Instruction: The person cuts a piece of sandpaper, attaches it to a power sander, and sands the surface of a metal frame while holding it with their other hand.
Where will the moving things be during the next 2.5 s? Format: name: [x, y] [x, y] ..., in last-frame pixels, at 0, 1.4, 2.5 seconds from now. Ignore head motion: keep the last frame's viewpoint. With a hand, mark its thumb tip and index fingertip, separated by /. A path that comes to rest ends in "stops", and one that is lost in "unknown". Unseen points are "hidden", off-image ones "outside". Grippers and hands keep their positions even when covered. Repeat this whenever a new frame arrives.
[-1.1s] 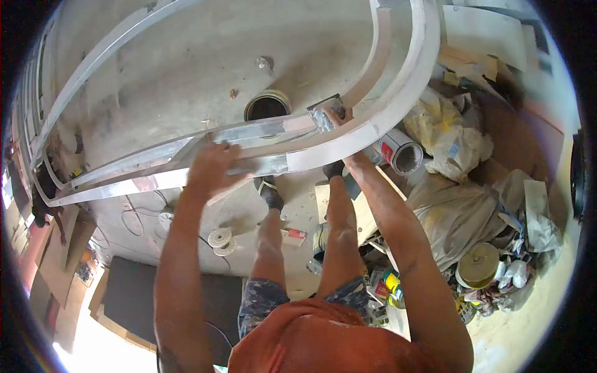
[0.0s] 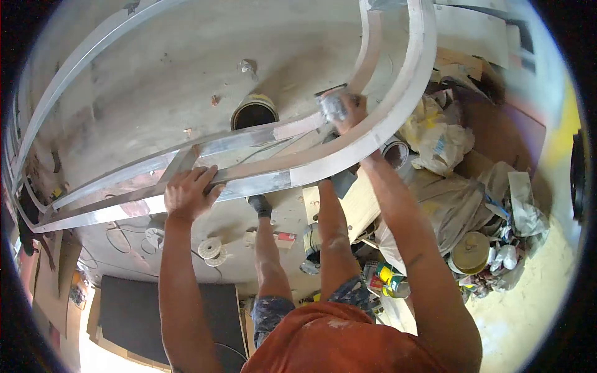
gray power sander: [334, 105] [342, 105] [286, 151]
left hand: [221, 184]/[213, 165] [219, 177]/[210, 166] [234, 198]/[200, 168]
right hand: [333, 114]/[339, 91] [339, 100]/[355, 86] [285, 147]/[290, 128]

